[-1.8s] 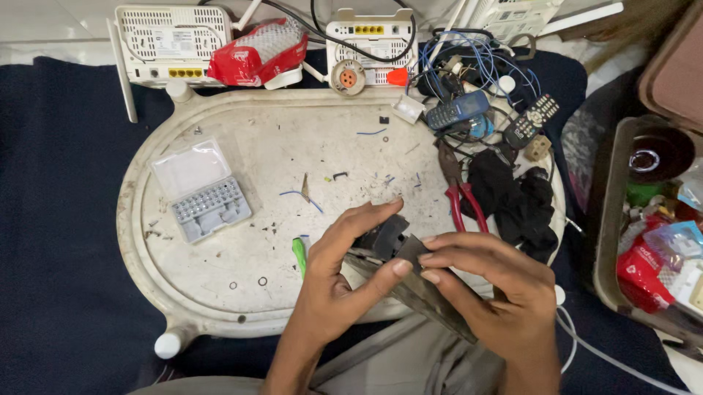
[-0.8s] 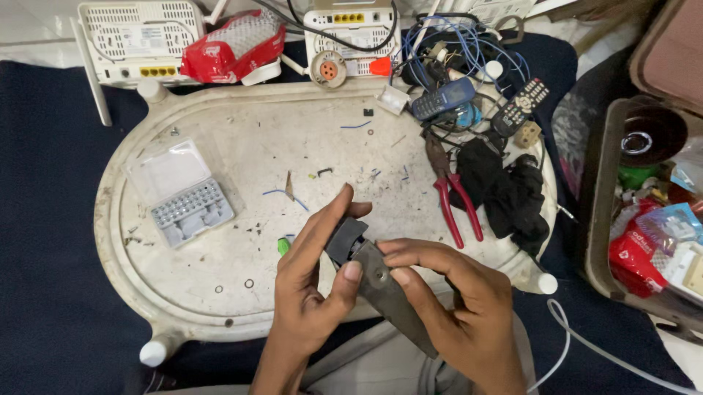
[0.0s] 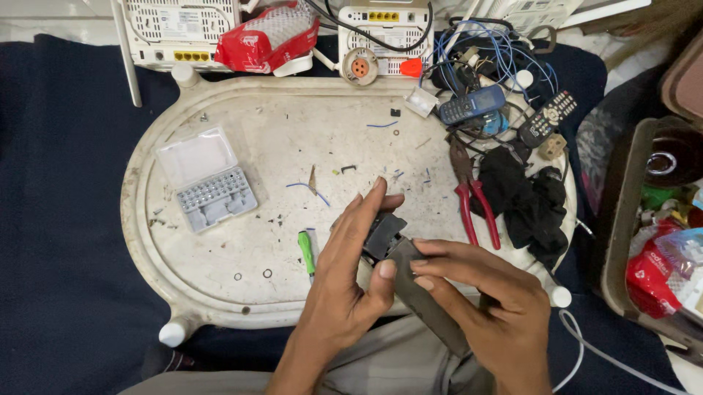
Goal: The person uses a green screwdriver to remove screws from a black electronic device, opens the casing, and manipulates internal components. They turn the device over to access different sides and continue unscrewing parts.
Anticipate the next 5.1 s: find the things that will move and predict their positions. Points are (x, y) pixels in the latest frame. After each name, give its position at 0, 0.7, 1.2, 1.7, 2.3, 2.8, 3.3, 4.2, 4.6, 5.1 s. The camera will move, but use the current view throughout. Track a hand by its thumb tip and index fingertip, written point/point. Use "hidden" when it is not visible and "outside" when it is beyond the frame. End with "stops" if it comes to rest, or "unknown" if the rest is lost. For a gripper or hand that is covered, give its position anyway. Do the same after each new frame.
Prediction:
dark gray metal device casing: (418, 292) (418, 289) (419, 294) (422, 291) (416, 294) (420, 290) (420, 291) (417, 279) stops
black front panel with circuit board: (382, 236) (381, 234) (379, 234) (377, 230) (372, 228) (374, 223) stops
left hand: (396, 259)/(376, 182) (391, 254)/(375, 180) (387, 258)/(376, 182) (386, 249)/(373, 181) (370, 250)/(357, 177) (375, 247)/(353, 177) (374, 247)/(352, 178) (386, 244)/(373, 178) (377, 228)/(389, 193) (385, 235)/(388, 196)
right hand: (426, 279)/(425, 258) (421, 278)/(423, 255) (413, 288)/(418, 270) (427, 258)/(420, 243) (418, 268)/(412, 247) (422, 264)/(415, 247) (415, 266)/(409, 247) (413, 269)/(414, 248) (414, 269)/(417, 249) (415, 270)/(422, 251)

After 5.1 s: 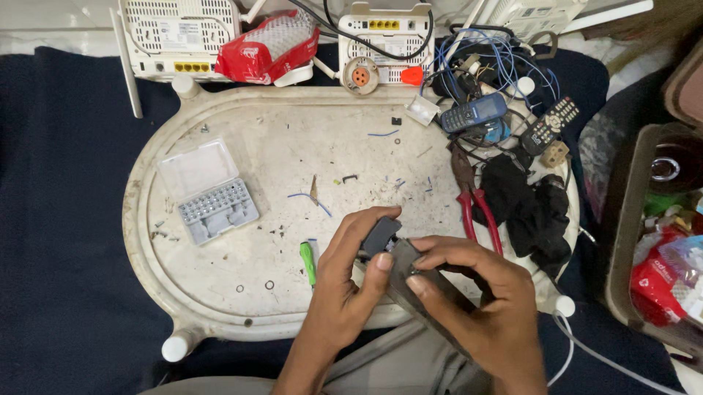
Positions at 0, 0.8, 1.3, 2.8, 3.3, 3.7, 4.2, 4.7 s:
dark gray metal device casing: (422, 294) (419, 295) (418, 290) (406, 286) (407, 285) (424, 289) (411, 285) (419, 282)
green screwdriver: (309, 263) (309, 263) (309, 263) (308, 258) (270, 252) (362, 277) (393, 215) (416, 229)
black front panel with circuit board: (379, 236) (375, 239) (370, 241) (359, 242) (362, 242) (352, 244) (340, 246) (319, 200)
left hand: (388, 251)/(392, 211) (384, 259)/(386, 212) (382, 261)/(382, 213) (326, 263)/(298, 255) (288, 264)/(292, 254) (394, 300)/(380, 263) (407, 250)/(406, 217) (421, 264)/(425, 217)
right hand: (419, 284)/(426, 265) (411, 278)/(419, 258) (415, 281)/(418, 264) (416, 273)/(414, 249) (418, 278)/(418, 244) (415, 289)/(412, 245) (409, 295)/(411, 252) (407, 289)/(416, 246)

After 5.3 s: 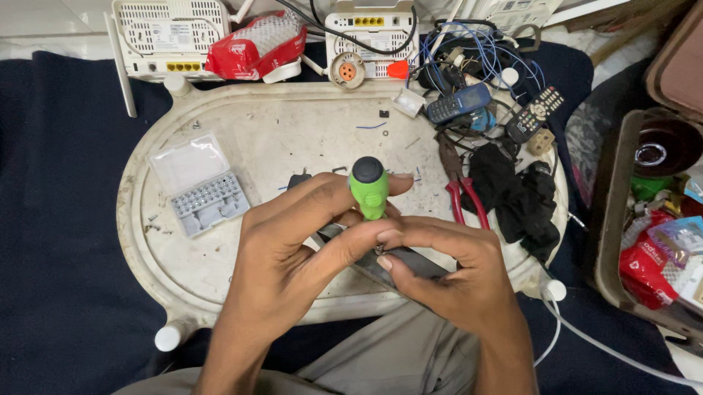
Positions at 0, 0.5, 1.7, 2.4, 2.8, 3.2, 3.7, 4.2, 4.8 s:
dark gray metal device casing: (400, 263) (414, 278) (389, 266) (407, 286) (396, 270) (393, 274) (400, 269) (402, 273) (396, 262)
green screwdriver: (370, 191) (390, 224) (410, 206) (441, 255) (419, 239) (402, 215) (372, 214) (367, 235) (351, 224)
black front panel with circuit board: (300, 183) (297, 193) (281, 198) (281, 205) (273, 204) (263, 202) (265, 196) (258, 215) (285, 187)
left hand: (385, 229)/(390, 192) (392, 255)/(398, 200) (403, 233)/(395, 179) (429, 289)/(445, 223) (431, 266)/(438, 180) (412, 249)/(410, 182) (390, 248)/(406, 154) (380, 267)/(391, 166) (377, 253)/(390, 173)
right hand: (387, 265)/(388, 237) (394, 267)/(392, 235) (388, 241)/(389, 218) (391, 262)/(394, 247) (388, 259)/(397, 232) (367, 306)/(383, 243) (368, 285)/(383, 211) (376, 295)/(375, 227) (370, 295)/(363, 193)

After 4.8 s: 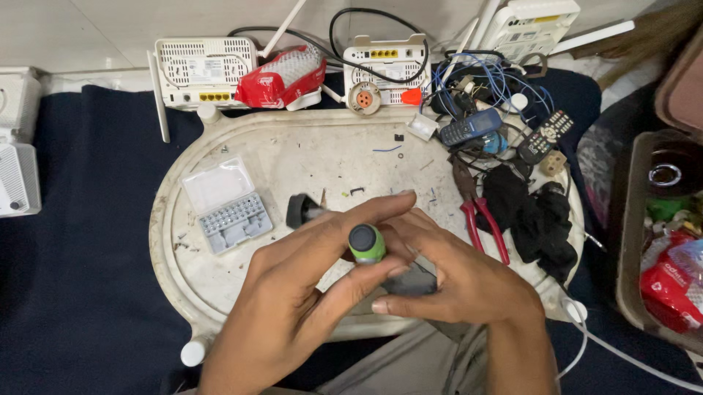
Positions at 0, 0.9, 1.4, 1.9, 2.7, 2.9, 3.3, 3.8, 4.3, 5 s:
dark gray metal device casing: (406, 281) (423, 317) (432, 320) (435, 328) (416, 300) (420, 300) (429, 300) (435, 290) (431, 295) (435, 304)
green screwdriver: (366, 244) (347, 237) (359, 255) (430, 272) (417, 209) (425, 210) (438, 200) (425, 207) (425, 190) (422, 211)
black front panel with circuit board: (303, 211) (268, 287) stops
left hand: (389, 271)/(400, 198) (374, 259)/(380, 199) (389, 273)/(392, 210) (438, 286)/(450, 218) (449, 239)/(429, 191) (420, 248)/(423, 206) (438, 248)/(431, 193) (447, 239)/(438, 184) (446, 230)/(422, 182) (422, 241)/(426, 200)
right hand: (382, 313)/(374, 216) (397, 267)/(369, 257) (407, 262)/(378, 257) (415, 274)/(380, 248) (409, 255)/(399, 225) (416, 250)/(407, 233) (427, 253)/(408, 233) (434, 237)/(425, 230) (424, 240)/(410, 227) (429, 262)/(417, 238)

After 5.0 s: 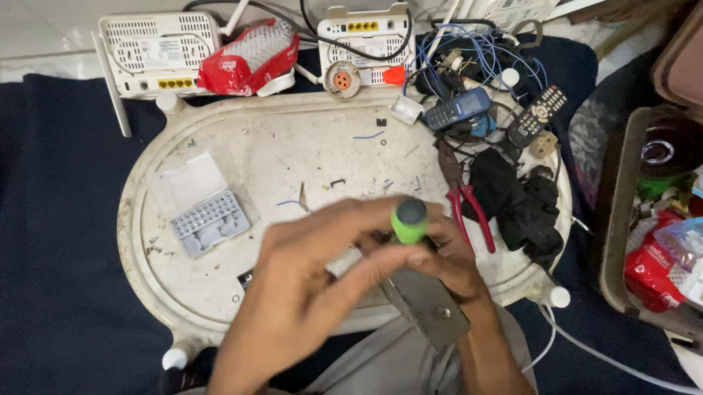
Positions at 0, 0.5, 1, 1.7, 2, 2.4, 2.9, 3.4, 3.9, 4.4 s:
dark gray metal device casing: (424, 303) (424, 311) (430, 305) (420, 295) (415, 305) (405, 298) (410, 302) (417, 305) (425, 305) (424, 303)
green screwdriver: (409, 223) (430, 238) (429, 235) (425, 217) (404, 256) (446, 235) (426, 257) (394, 287) (422, 281) (419, 261)
left hand: (408, 259)/(414, 210) (436, 270)/(441, 188) (431, 273)/(433, 193) (431, 263)/(431, 175) (452, 274)/(423, 193) (438, 276)/(448, 200) (422, 276)/(434, 233) (440, 292)/(417, 252) (445, 302)/(458, 224) (431, 272)/(442, 224)
right hand: (418, 259)/(407, 232) (407, 261)/(391, 232) (430, 253)/(390, 224) (415, 235)/(394, 212) (411, 255)/(390, 205) (396, 245)/(384, 224) (397, 244)/(380, 238) (414, 261)/(384, 227) (444, 262)/(391, 230) (414, 247)/(388, 215)

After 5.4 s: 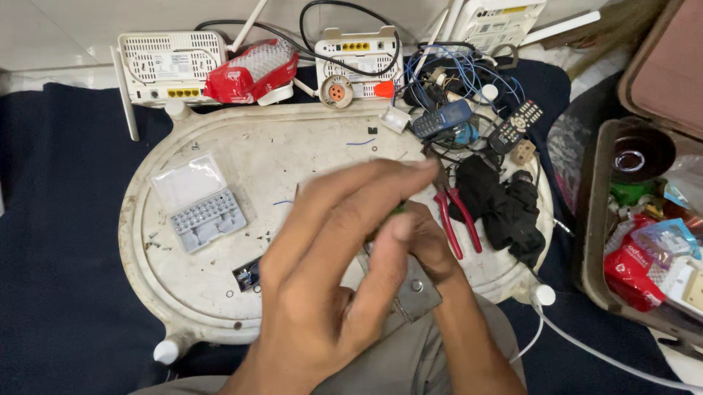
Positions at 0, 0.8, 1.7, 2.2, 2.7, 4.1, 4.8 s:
dark gray metal device casing: (413, 287) (414, 278) (407, 292) (397, 284) (395, 284) (396, 233) (390, 237)
green screwdriver: (399, 207) (394, 194) (383, 237) (390, 222) (404, 231) (311, 219) (275, 225)
black front panel with circuit board: (248, 274) (248, 274) (248, 274) (248, 274) (248, 274) (248, 274) (271, 252)
left hand: (409, 225)/(414, 174) (401, 216)/(404, 162) (405, 241)/(385, 204) (397, 240)/(391, 188) (412, 247)/(416, 193) (334, 215)/(323, 199) (265, 246)/(263, 229)
right hand: (406, 230)/(373, 209) (402, 216)/(381, 214) (391, 243)/(367, 236) (377, 234)/(353, 223) (391, 229)/(361, 204) (407, 262)/(411, 188) (393, 255)/(393, 198)

